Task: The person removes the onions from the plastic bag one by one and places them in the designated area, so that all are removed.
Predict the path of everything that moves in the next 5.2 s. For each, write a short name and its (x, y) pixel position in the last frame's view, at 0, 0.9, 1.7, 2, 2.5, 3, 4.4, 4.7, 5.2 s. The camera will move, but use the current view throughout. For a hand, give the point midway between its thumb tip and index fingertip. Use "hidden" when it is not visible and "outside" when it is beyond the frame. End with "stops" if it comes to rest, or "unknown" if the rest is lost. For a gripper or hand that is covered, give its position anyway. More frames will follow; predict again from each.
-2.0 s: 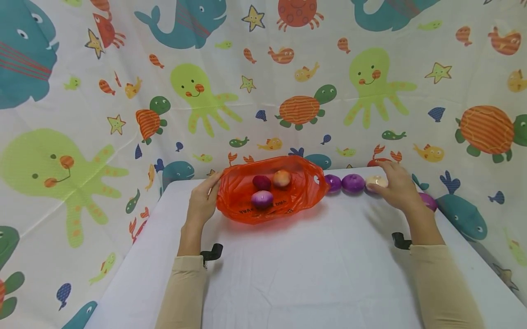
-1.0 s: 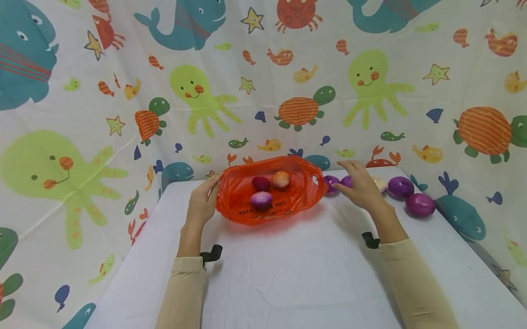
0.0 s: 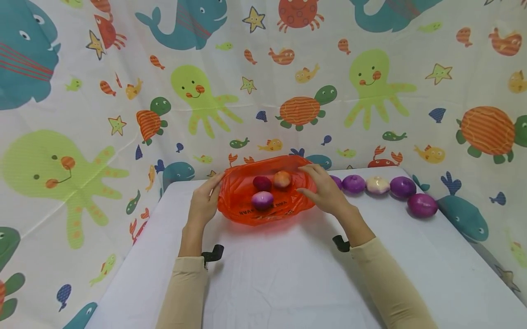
right hand: (293, 180) (277, 186) (270, 188) (265, 189) (260, 191) (254, 191) (250, 198) stops

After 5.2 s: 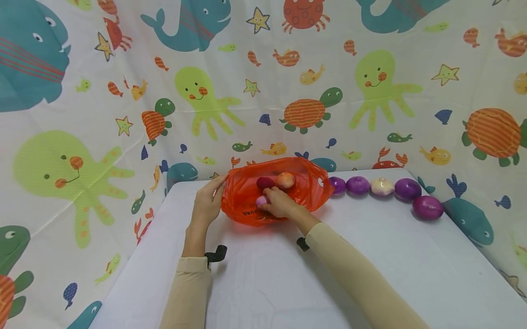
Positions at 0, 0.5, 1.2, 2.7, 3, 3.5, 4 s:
pale purple onion: (264, 203) (264, 204) (267, 194) (284, 189) (284, 189) (288, 186) (294, 183)
right hand: (255, 202) (255, 203) (258, 196) (275, 191) (276, 191) (280, 189) (288, 185)

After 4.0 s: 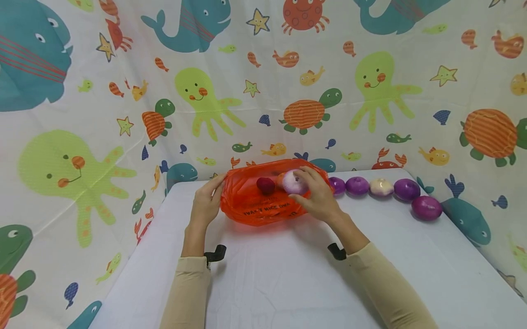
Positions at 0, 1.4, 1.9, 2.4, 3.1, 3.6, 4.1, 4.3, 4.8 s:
pale purple onion: (294, 183) (322, 171) (329, 171) (335, 171) (345, 172) (350, 172) (353, 173) (357, 174) (362, 175)
right hand: (287, 185) (315, 174) (322, 173) (329, 172) (339, 173) (343, 173) (348, 175) (351, 176) (356, 177)

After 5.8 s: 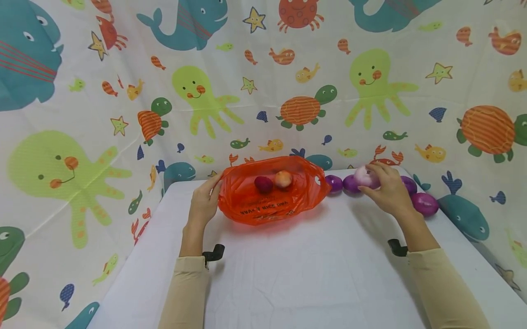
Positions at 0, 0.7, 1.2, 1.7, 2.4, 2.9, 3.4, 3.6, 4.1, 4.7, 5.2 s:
pale purple onion: (367, 177) (375, 180) (380, 190) (385, 198) (386, 202) stops
right hand: (360, 178) (367, 182) (372, 191) (376, 197) (378, 201) (380, 201) (376, 193) (373, 191) (354, 182) (326, 177) (290, 185)

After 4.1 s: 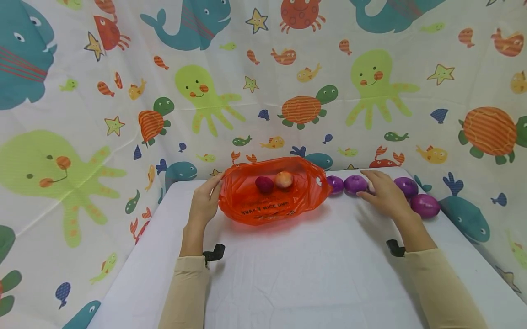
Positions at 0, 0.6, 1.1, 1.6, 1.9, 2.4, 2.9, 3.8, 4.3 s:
right hand: (355, 183) (327, 177) (291, 185) (275, 186) stops

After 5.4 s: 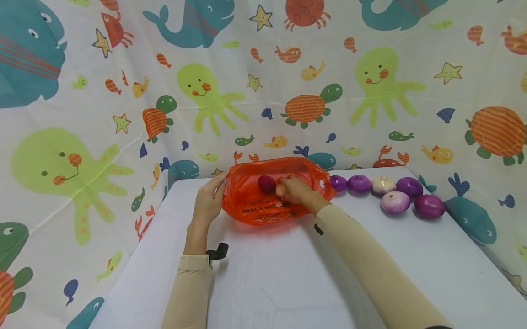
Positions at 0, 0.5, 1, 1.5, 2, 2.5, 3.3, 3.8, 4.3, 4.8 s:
cream white onion: (284, 189) (280, 188) (286, 187) (295, 190) (297, 191) (302, 186) (316, 177) (326, 173) (337, 167) (347, 167)
right hand: (274, 190) (269, 190) (275, 191) (286, 193) (288, 191) (293, 187) (309, 178) (318, 175) (331, 169) (342, 168)

